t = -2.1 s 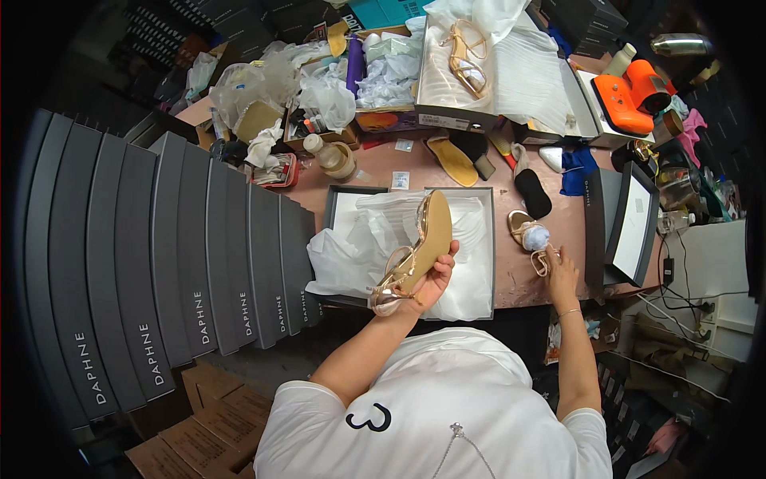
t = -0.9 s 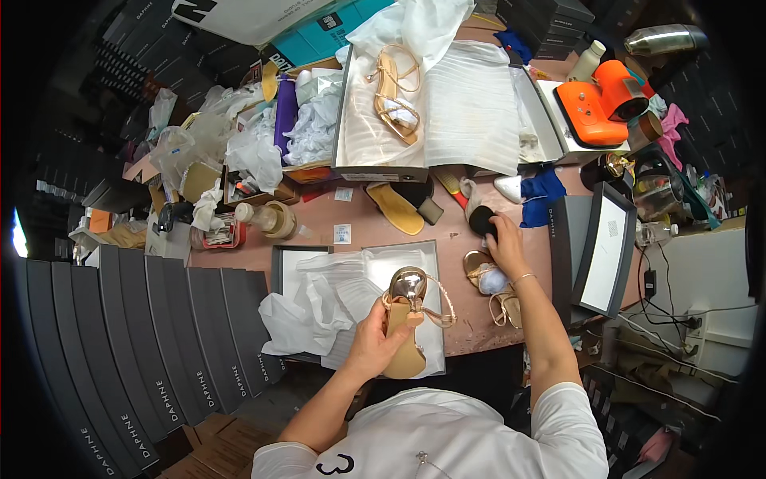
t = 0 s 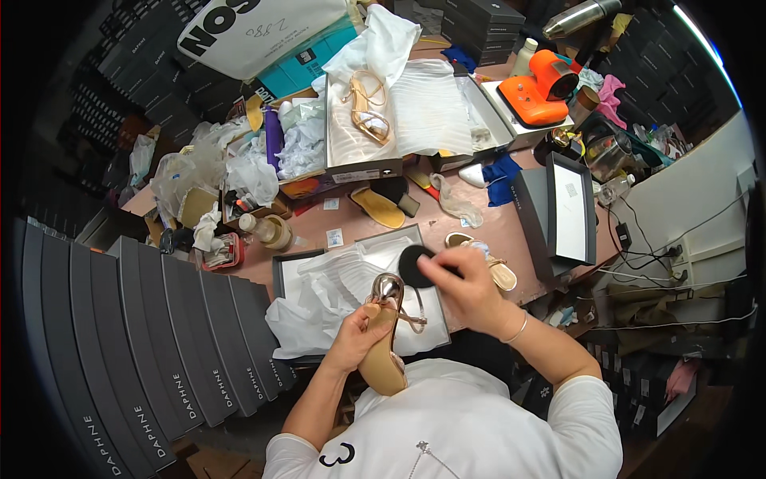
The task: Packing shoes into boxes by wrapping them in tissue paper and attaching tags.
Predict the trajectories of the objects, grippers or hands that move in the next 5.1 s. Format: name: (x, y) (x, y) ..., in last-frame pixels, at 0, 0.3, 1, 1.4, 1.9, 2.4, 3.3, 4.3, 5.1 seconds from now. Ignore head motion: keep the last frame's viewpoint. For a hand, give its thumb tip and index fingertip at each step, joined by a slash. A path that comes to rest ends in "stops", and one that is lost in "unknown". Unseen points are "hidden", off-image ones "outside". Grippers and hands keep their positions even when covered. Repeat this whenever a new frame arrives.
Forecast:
gold heeled sandal: (383, 335) (374, 335) (381, 340) (376, 326) (409, 367) (400, 378) (380, 348) (419, 285) (338, 317)
black oval sponge: (418, 266) (428, 263) (433, 258) (450, 226) stops
white tissue shoe bag: (309, 319) (309, 319) (309, 319) (309, 319) (309, 319) (309, 319) (309, 319) (313, 312) (282, 303)
left hand: (392, 326)/(392, 310) (382, 322)/(381, 305) (390, 347)/(389, 317) (385, 337)/(378, 297) (395, 371)/(405, 365) (385, 375)/(393, 368) (325, 355)/(353, 347) (312, 295)/(299, 302) (281, 334)/(275, 326)
right hand: (432, 300)/(415, 284) (437, 289)/(420, 274) (442, 281)/(419, 272) (439, 273)/(431, 238) (421, 343)/(403, 306) (424, 366)/(406, 346) (386, 399)/(376, 403) (459, 297)/(419, 296) (352, 340)/(341, 314)

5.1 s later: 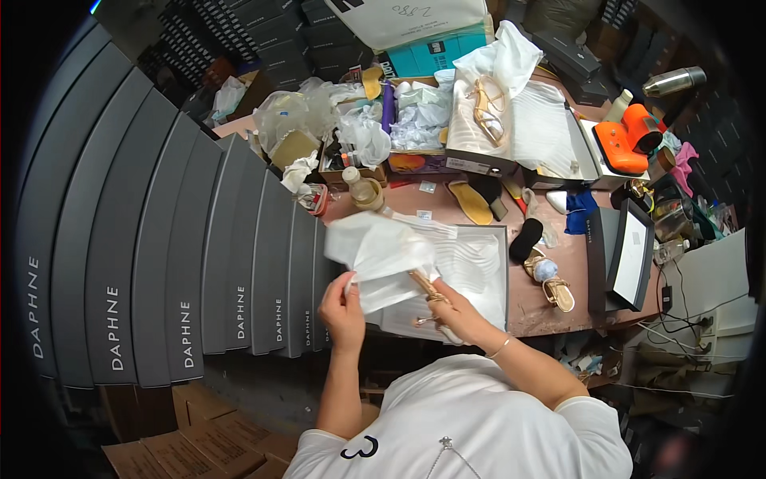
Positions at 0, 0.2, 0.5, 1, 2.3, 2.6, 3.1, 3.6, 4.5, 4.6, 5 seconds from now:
gold heeled sandal: (421, 285) (420, 319) (385, 259) (410, 256) (491, 286) (539, 289) (526, 283) hidden hidden hidden hidden
gold heeled sandal: (487, 113) (487, 113) (487, 113) (487, 113) (487, 113) (487, 113) (487, 113) (487, 113) (486, 125) (451, 191) (446, 332)
white tissue shoe bag: (376, 255) (379, 268) (387, 257) (408, 277) (491, 289) (541, 287) (528, 280) hidden hidden hidden hidden
white tissue shoe bag: (476, 281) (476, 281) (476, 281) hidden hidden (474, 311) (482, 264) (471, 236) (476, 266) stops
white ribbed foam sheet: (452, 261) (452, 261) (452, 261) (452, 261) (457, 258) (521, 267) stops
left hand: (361, 286)/(358, 276) (370, 299)/(368, 289) (408, 326)/(412, 316) (403, 351)/(390, 317) (477, 292)/(476, 282) (469, 289)/(473, 276) (465, 242)/(469, 234) (451, 245)/(443, 249) (435, 244)/(437, 218) (428, 227)/(437, 206) (449, 297)/(467, 299)
right hand: (431, 308)/(422, 284) (433, 310)/(416, 305) (376, 300)/(366, 288) (399, 297)/(394, 275) (499, 312)/(494, 301) (537, 296)/(536, 290) (523, 291)/(520, 285) (464, 302)/(474, 281) (479, 172)/(481, 133) (461, 244)/(460, 200) (481, 334)/(446, 306)

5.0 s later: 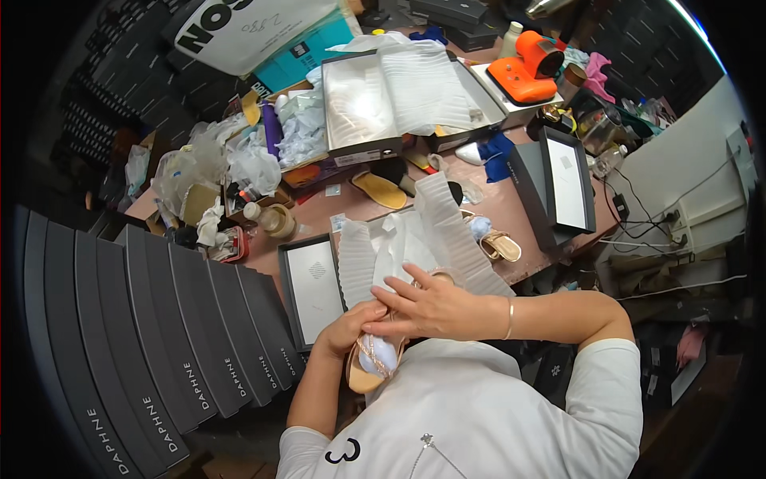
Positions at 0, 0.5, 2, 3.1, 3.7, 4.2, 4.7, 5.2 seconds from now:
gold heeled sandal: (385, 335) (474, 287) (413, 273) (424, 308) (269, 253) (342, 324) (337, 293) (313, 299)
white tissue shoe bag: (401, 249) (411, 264) (387, 243) (394, 254) (320, 283) (344, 325) (338, 296) (310, 302)
left hand: (378, 299)/(399, 292) (387, 301)/(387, 279) (392, 279)/(394, 263) (393, 302)/(394, 287) (320, 328)/(326, 291) (306, 338)/(282, 306) (302, 321)/(288, 292) (340, 327)/(365, 306)
right hand: (423, 324)/(370, 314) (485, 308)/(477, 267) (411, 242)/(394, 247) (418, 265)/(398, 265) (330, 310)/(315, 286) (406, 328)/(385, 310) (387, 337)/(380, 293) (370, 352)/(360, 308)

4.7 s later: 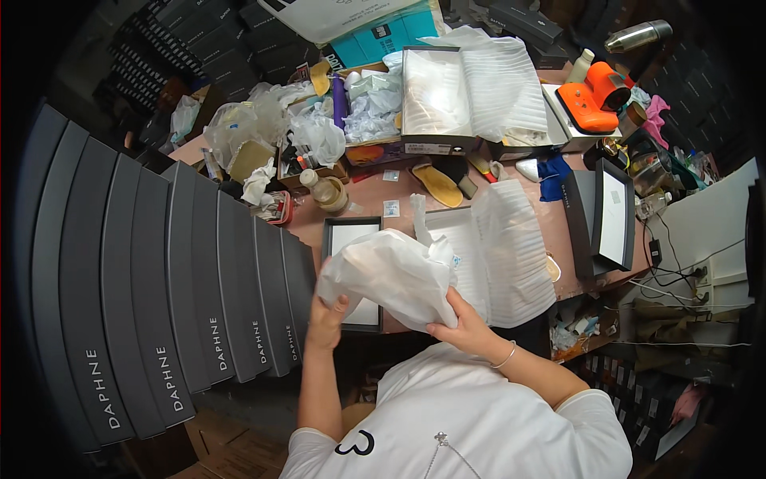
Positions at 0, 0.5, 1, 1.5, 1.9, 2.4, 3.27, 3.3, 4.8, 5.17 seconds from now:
gold heeled sandal: (385, 275) (356, 277) (342, 304) (363, 292) (385, 309) (377, 309) (392, 304) (394, 309) (435, 251) (443, 248)
white tissue shoe bag: (388, 278) (352, 279) (332, 302) (370, 314) (394, 329) (401, 320) (402, 327) (401, 327) (434, 250) (446, 243)
left hand: (346, 295)/(333, 264) (379, 310)/(405, 294) (393, 307)/(382, 289) (371, 297)/(381, 282) (407, 311)/(421, 297) (416, 316)/(426, 300) (407, 306)/(415, 288) (404, 305)/(411, 287) (399, 232)/(413, 222) (449, 266)/(439, 253)
right hand: (427, 329)/(428, 284) (405, 341)/(406, 295) (418, 335)/(424, 326) (435, 334)/(421, 299) (417, 341)/(410, 308) (415, 371)/(414, 358) (433, 358)/(438, 347) (436, 357)/(441, 344) (452, 306)/(456, 260) (457, 288)/(455, 263)

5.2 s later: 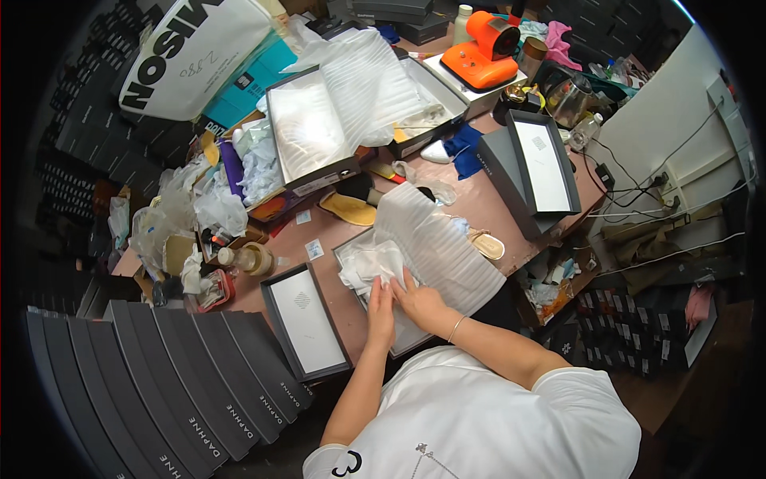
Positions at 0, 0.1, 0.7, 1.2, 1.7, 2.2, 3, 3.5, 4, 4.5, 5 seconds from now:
gold heeled sandal: (476, 238) (476, 238) (476, 238) (476, 238) (476, 238) (476, 238) (456, 274) (401, 327) (407, 341) (404, 371) (408, 376)
black oval sponge: (422, 208) (422, 208) (422, 208) (422, 208) (422, 208) (422, 208) (422, 208) (422, 208) (424, 212) (412, 321) (424, 337)
gray shoe box base: (387, 291) (387, 291) (387, 291) (387, 291) (395, 298) (392, 305) (365, 300) stops
white ribbed foam sheet: (433, 251) (433, 251) (424, 274) (411, 267) hidden hidden hidden hidden hidden hidden hidden
gray Daphne box lid: (543, 164) (543, 164) (546, 164) (531, 183) (394, 288) (391, 297) (362, 294) stops
left hand: (386, 285)/(376, 274) (388, 266)/(384, 264) (412, 286)/(386, 275) (466, 271)/(452, 260) (365, 303)/(353, 291) (360, 305)/(364, 309) (416, 271)/(420, 264) (379, 292)/(395, 296) (397, 314)/(408, 308) (411, 346)/(415, 334) (421, 361)/(419, 342)
right hand: (405, 300)/(394, 277) (404, 299)/(395, 276) (535, 198)/(551, 175) (570, 217)/(574, 215) (439, 302)/(440, 296) (423, 302)/(424, 298) (470, 306)/(479, 269) (427, 334)/(417, 318) (421, 211)/(431, 186) (436, 338)/(421, 326) (437, 350)/(429, 346)

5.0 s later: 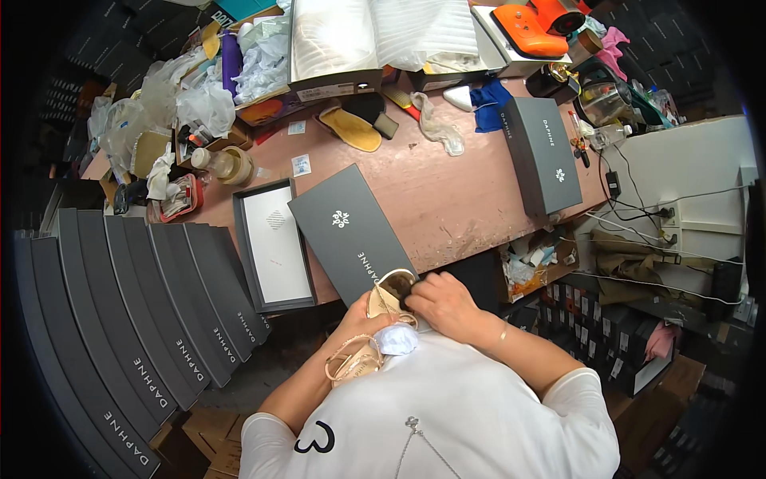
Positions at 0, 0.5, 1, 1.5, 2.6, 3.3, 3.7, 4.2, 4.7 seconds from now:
gold heeled sandal: (381, 331) (381, 332) (363, 305) (362, 303) (360, 307) (354, 304) (373, 306) (354, 14) (349, 26)
black oval sponge: (409, 291) (408, 297) (423, 172) (378, 143) stops
open shoe box with foam lining: (334, 42) (334, 42) (334, 42) (334, 42) (334, 42) (334, 42) (334, 42) (346, 28) (346, 43)
left hand: (399, 317)/(398, 294) (398, 319)/(398, 296) (372, 277)/(374, 267) (353, 277)/(357, 261) (343, 274)/(370, 272) (343, 277)/(356, 264) (376, 269)/(392, 264) (334, 93)/(328, 91) (321, 68)/(311, 68)
right hand: (418, 308)/(410, 302) (415, 312)/(408, 305) (418, 190)/(421, 176) (382, 304)/(379, 282) (374, 298)/(375, 275) (370, 300)/(361, 263) (406, 302)/(382, 267) (367, 19)/(379, 9) (442, 165)/(440, 169)

